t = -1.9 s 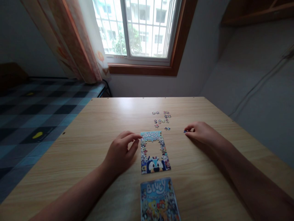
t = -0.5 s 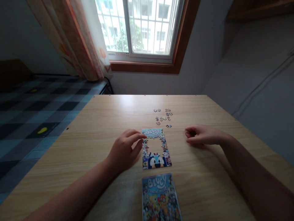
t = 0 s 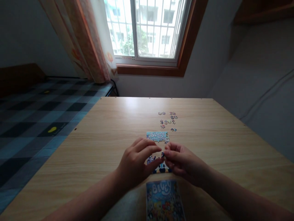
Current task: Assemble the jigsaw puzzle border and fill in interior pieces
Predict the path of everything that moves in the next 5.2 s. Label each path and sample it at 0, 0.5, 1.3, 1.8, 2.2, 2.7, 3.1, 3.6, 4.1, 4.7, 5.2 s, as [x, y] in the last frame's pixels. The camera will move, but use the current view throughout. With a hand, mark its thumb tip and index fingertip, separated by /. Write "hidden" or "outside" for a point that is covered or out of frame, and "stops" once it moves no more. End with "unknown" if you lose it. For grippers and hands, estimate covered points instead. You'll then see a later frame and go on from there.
left hand: [162, 159]/[161, 153] [162, 158]/[159, 155] [157, 157]/[161, 153] [160, 159]/[163, 155] [158, 162]/[162, 164] [157, 163]/[162, 165] [157, 163]/[162, 165] [159, 163]/[165, 158] [150, 149]/[150, 133] [153, 146]/[146, 130] [136, 129]/[128, 121]
right hand: [164, 152]/[168, 154] [163, 153]/[165, 156] [166, 157]/[167, 154] [170, 163]/[166, 165] [170, 162]/[169, 166] [169, 161]/[169, 166] [169, 161]/[168, 166] [177, 147]/[174, 150] [175, 152]/[168, 146] [169, 154]/[165, 132] [183, 128]/[184, 116]

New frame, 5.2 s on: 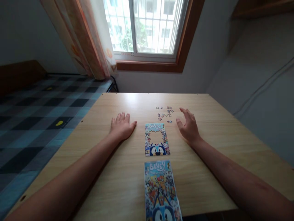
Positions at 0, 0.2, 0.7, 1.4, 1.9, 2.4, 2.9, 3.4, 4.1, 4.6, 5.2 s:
multicolored jigsaw piece: [172, 111] [172, 111] [172, 111] [172, 111] [172, 111] [172, 111] [172, 111] [172, 111] [171, 111] [175, 109] [189, 105]
left hand: [135, 121]/[128, 114] [131, 116]/[123, 110] unknown
right hand: [177, 120]/[179, 109] [180, 118]/[181, 110] [178, 110]/[175, 106] [172, 103]/[169, 101] [170, 102]/[167, 102] [188, 99]/[179, 103] [184, 102]/[178, 106] [178, 101]/[176, 108] [171, 112]/[172, 113] [176, 111]/[177, 110] [189, 104]/[190, 102]

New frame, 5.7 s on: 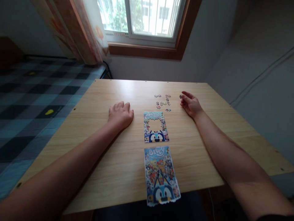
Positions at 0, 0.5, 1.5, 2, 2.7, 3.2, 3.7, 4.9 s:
multicolored jigsaw piece: [181, 96] [156, 126] [155, 130] stops
left hand: [132, 109]/[130, 105] [151, 131]/[151, 131] [151, 136]/[152, 137] [151, 136]/[153, 136] [150, 127]/[151, 127] [133, 109]/[125, 116] [133, 111]/[125, 117] [135, 115]/[127, 119]
right hand: [180, 96]/[182, 93] [156, 125]/[158, 123] [156, 129]/[153, 127] [156, 129]/[154, 128] [187, 92]/[184, 101] [188, 92]/[187, 100] [185, 94]/[185, 101] [172, 100]/[169, 99]

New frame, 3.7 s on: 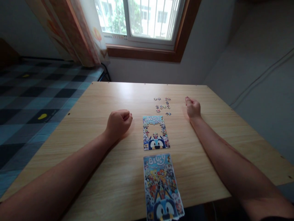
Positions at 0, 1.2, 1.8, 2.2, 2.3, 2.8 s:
dark jigsaw piece: [167, 103] [170, 101] [176, 105] [176, 105] [177, 105] [180, 105]
left hand: [131, 115]/[123, 123] [134, 120]/[126, 125] [135, 119]/[126, 124] [136, 118]/[126, 124] [136, 118]/[126, 124] [139, 120]/[129, 125]
right hand: [186, 97]/[185, 104] [172, 103]/[169, 102] [177, 108]/[177, 108] [178, 108]/[179, 108] [179, 108]/[179, 107] [181, 106]/[183, 104]

